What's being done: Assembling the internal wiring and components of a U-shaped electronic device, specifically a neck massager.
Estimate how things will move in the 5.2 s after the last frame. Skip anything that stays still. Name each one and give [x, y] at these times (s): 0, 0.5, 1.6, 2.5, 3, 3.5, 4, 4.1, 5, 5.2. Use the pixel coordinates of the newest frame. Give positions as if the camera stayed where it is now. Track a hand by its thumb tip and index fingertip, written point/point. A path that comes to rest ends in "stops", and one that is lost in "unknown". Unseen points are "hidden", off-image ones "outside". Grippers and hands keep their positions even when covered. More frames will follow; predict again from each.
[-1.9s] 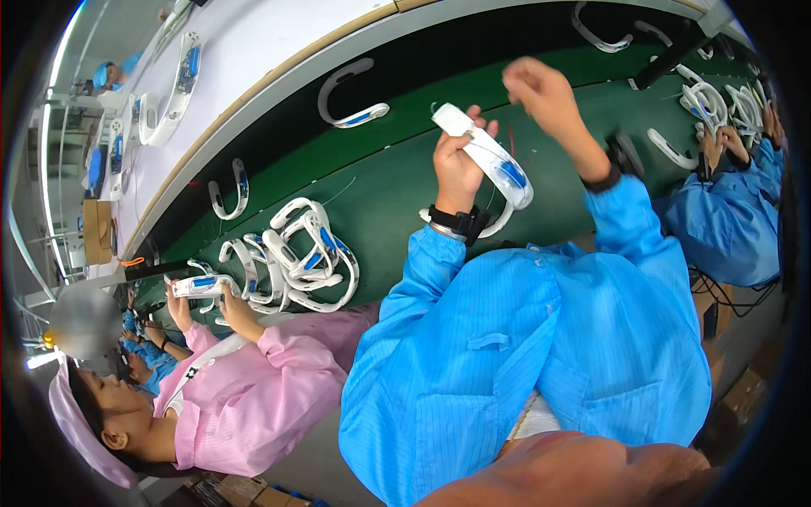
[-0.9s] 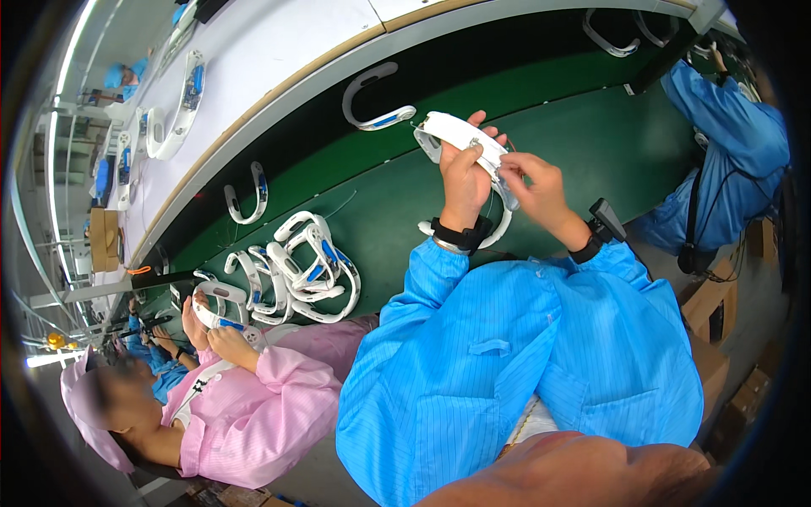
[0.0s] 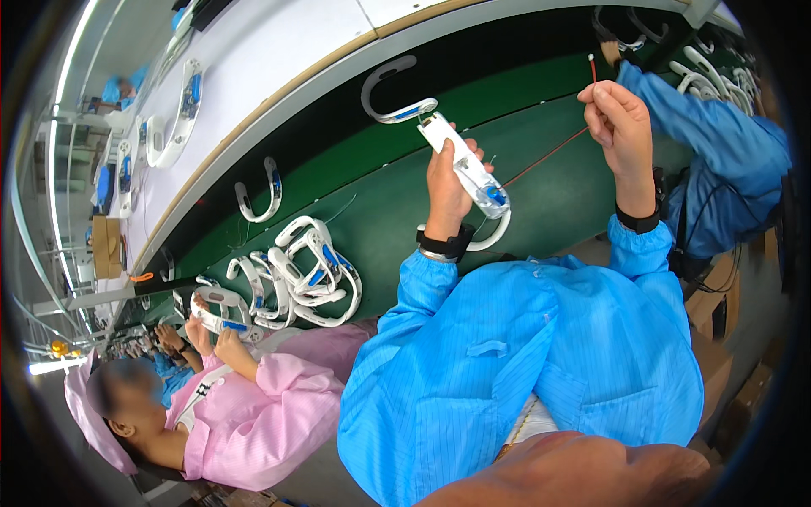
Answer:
white U-shaped neck massager: [464, 162] [462, 156] [462, 147] [454, 148] [465, 165] [468, 167] [472, 166] [472, 166] [459, 151] [456, 147]
left hand: [445, 143]/[454, 128] [440, 139]/[450, 123] [489, 158]/[464, 128] [478, 156]/[453, 128] [443, 149]/[455, 135] [443, 148]/[457, 137] [451, 149]/[460, 136] [452, 149]/[461, 136] [484, 162]/[458, 131] [485, 163]/[453, 128]
right hand: [598, 94]/[583, 95] [526, 151]/[534, 158] [500, 165]/[495, 147] [507, 184]/[497, 161] [510, 160]/[512, 170] [507, 178]/[499, 178] [509, 178]/[507, 183] [510, 177]/[509, 181] [507, 171]/[513, 174] [501, 170]/[508, 172]

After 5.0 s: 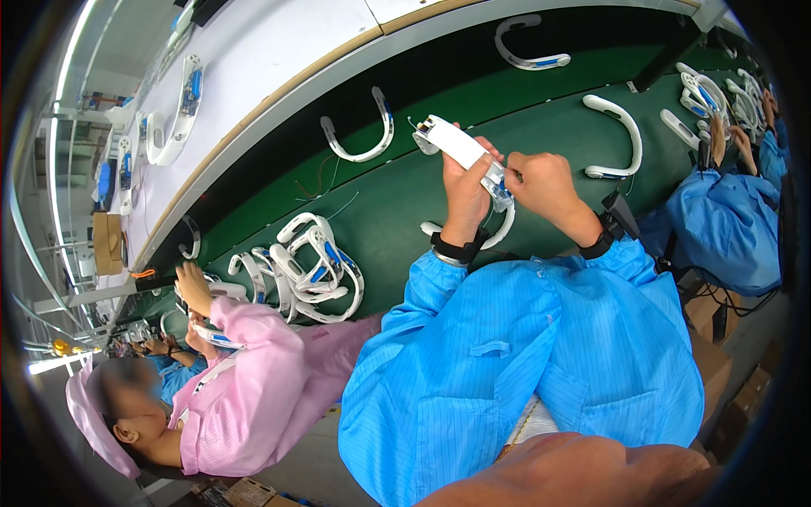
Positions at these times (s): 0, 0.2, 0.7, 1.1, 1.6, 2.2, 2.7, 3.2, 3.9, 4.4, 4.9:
white U-shaped neck massager: [464, 150] [462, 145] [463, 148] [458, 139] [452, 127] [445, 109] [445, 110] [451, 109] [462, 105] [483, 110] [437, 77]
white U-shaped neck massager: [361, 157] [361, 157] [361, 157] [361, 157] [361, 157] [361, 157] [361, 157] [361, 157] [361, 157] [361, 157] [506, 73]
left hand: [489, 161]/[463, 128] [490, 162]/[458, 125] [483, 154]/[455, 130] [482, 151]/[451, 126] [479, 146]/[444, 122] [473, 139]/[443, 119] [476, 139]/[448, 119] [467, 138]/[450, 118] [489, 140]/[453, 115] [500, 154]/[485, 126] [444, 136]/[434, 116]
right hand: [512, 171]/[518, 174] [506, 170]/[513, 172] [504, 166]/[502, 154] [500, 175]/[498, 158] [501, 164]/[496, 148] [493, 152]/[493, 146] [491, 144]/[491, 138] [489, 148]/[483, 138] [499, 150]/[503, 151] [450, 97]/[460, 96] [494, 96]/[490, 83]

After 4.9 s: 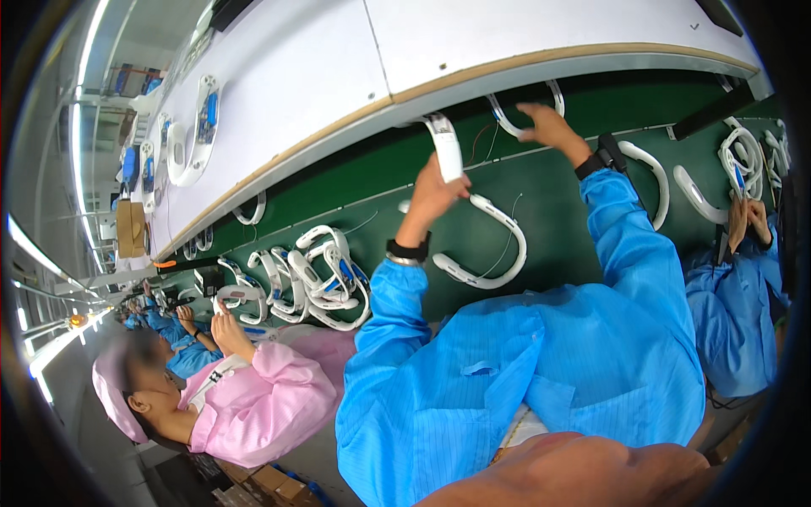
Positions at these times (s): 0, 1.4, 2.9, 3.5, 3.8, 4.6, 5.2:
white U-shaped neck massager: [447, 152] [440, 285] stops
white U-shaped neck massager: [530, 133] [385, 282] [379, 303] [400, 296] [404, 288] [387, 284] [402, 308]
left hand: [461, 181]/[454, 157] [442, 195]/[439, 167] [466, 224]/[448, 200] [408, 208]/[438, 196] [419, 211]/[446, 198] [462, 227]/[449, 203] [444, 224]/[450, 206]
right hand: [521, 133]/[519, 116] [479, 233]/[469, 212] [486, 241]/[478, 204] [480, 246]/[486, 249] [475, 239]/[483, 242] [480, 244]/[478, 208] [481, 244]/[480, 236]

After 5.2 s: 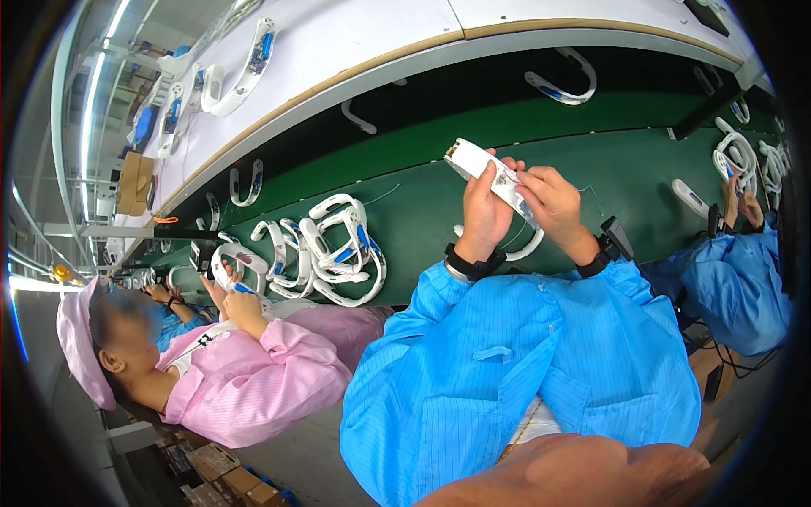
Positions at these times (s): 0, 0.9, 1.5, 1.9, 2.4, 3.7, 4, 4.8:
white U-shaped neck massager: [490, 174] [482, 163] [500, 160] [513, 170] [455, 160] [475, 160] [476, 158] [484, 148]
left hand: [489, 167]/[494, 154] [509, 175]/[505, 153] [533, 193]/[529, 175] [531, 191]/[534, 170] [439, 141]/[435, 131] [432, 148]/[461, 129] [437, 148]/[467, 130] [495, 160]/[492, 140]
right hand: [524, 187]/[526, 175] [531, 182]/[529, 165] [496, 142]/[510, 142] [490, 61]/[507, 69] [561, 201]/[542, 195] [519, 201]/[527, 209] [513, 217]/[526, 219] [515, 189]/[515, 170]

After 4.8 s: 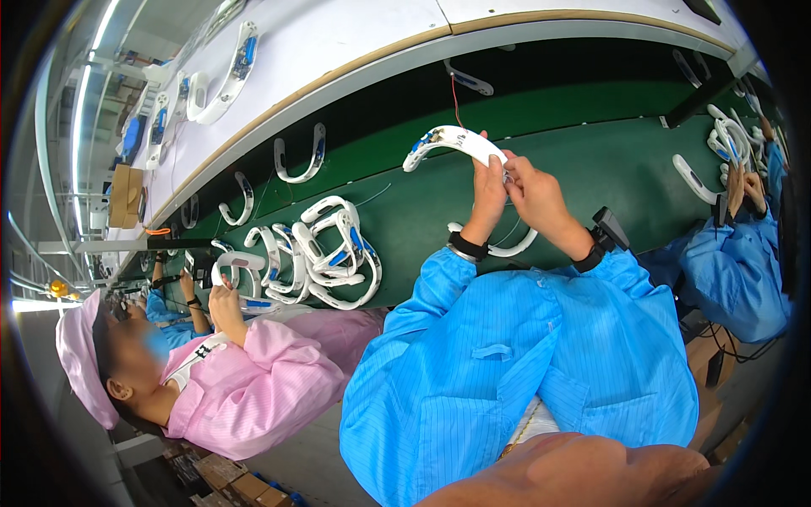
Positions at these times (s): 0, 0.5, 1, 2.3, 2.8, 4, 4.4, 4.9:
white U-shaped neck massager: [476, 146] [487, 148] [529, 174] [532, 117] [529, 117] [509, 91] [530, 104] [530, 104]
white U-shaped neck massager: [299, 179] [299, 179] [299, 179] [299, 179] [299, 179] [299, 179] [396, 105] [395, 247]
left hand: [488, 157]/[484, 137] [508, 163]/[502, 146] [532, 209]/[533, 199] [536, 162]/[519, 133] [537, 166]/[525, 143] [496, 111]/[491, 103] [418, 132]/[412, 135] [402, 125]/[416, 115]
right hand: [510, 186]/[509, 166] [517, 165]/[505, 142] [524, 178]/[519, 172] [540, 182]/[541, 184] [544, 178]/[549, 159] [574, 121]/[569, 123] [540, 138]/[535, 139] [479, 170]/[483, 150]

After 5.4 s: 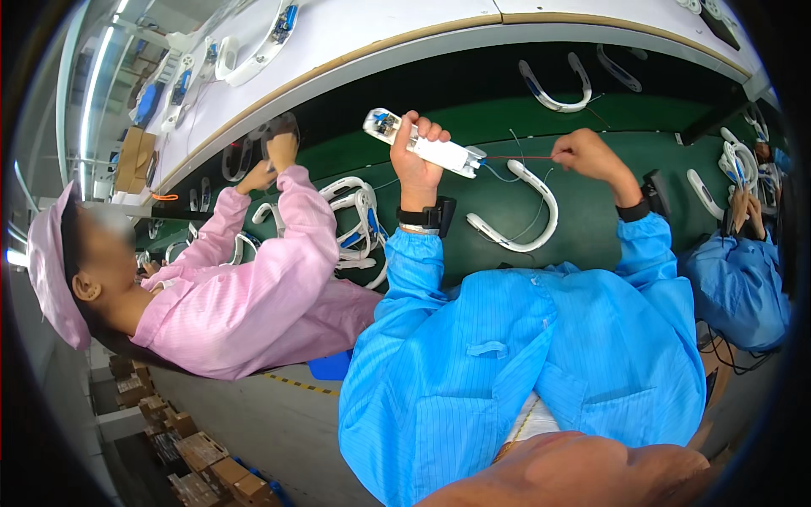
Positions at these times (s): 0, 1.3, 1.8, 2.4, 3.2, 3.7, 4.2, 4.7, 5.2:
white U-shaped neck massager: [431, 147] [408, 85] outside [338, 38] [332, 18] [367, 82] [373, 75] [358, 66] [300, 6]
left hand: [404, 123]/[417, 122] [493, 159]/[500, 157] [415, 141]/[457, 127] [391, 150]/[420, 129] [395, 149]/[427, 130] [400, 154]/[430, 139] [406, 150]/[437, 137] [404, 148]/[435, 134] [410, 144]/[446, 131]
right hand: [558, 162]/[559, 163] [505, 128]/[497, 129] [504, 170]/[510, 180] [500, 185]/[501, 191] [486, 180]/[493, 172] [499, 193]/[500, 192] [497, 191]/[500, 193] [494, 187]/[493, 183] [486, 162]/[479, 137]

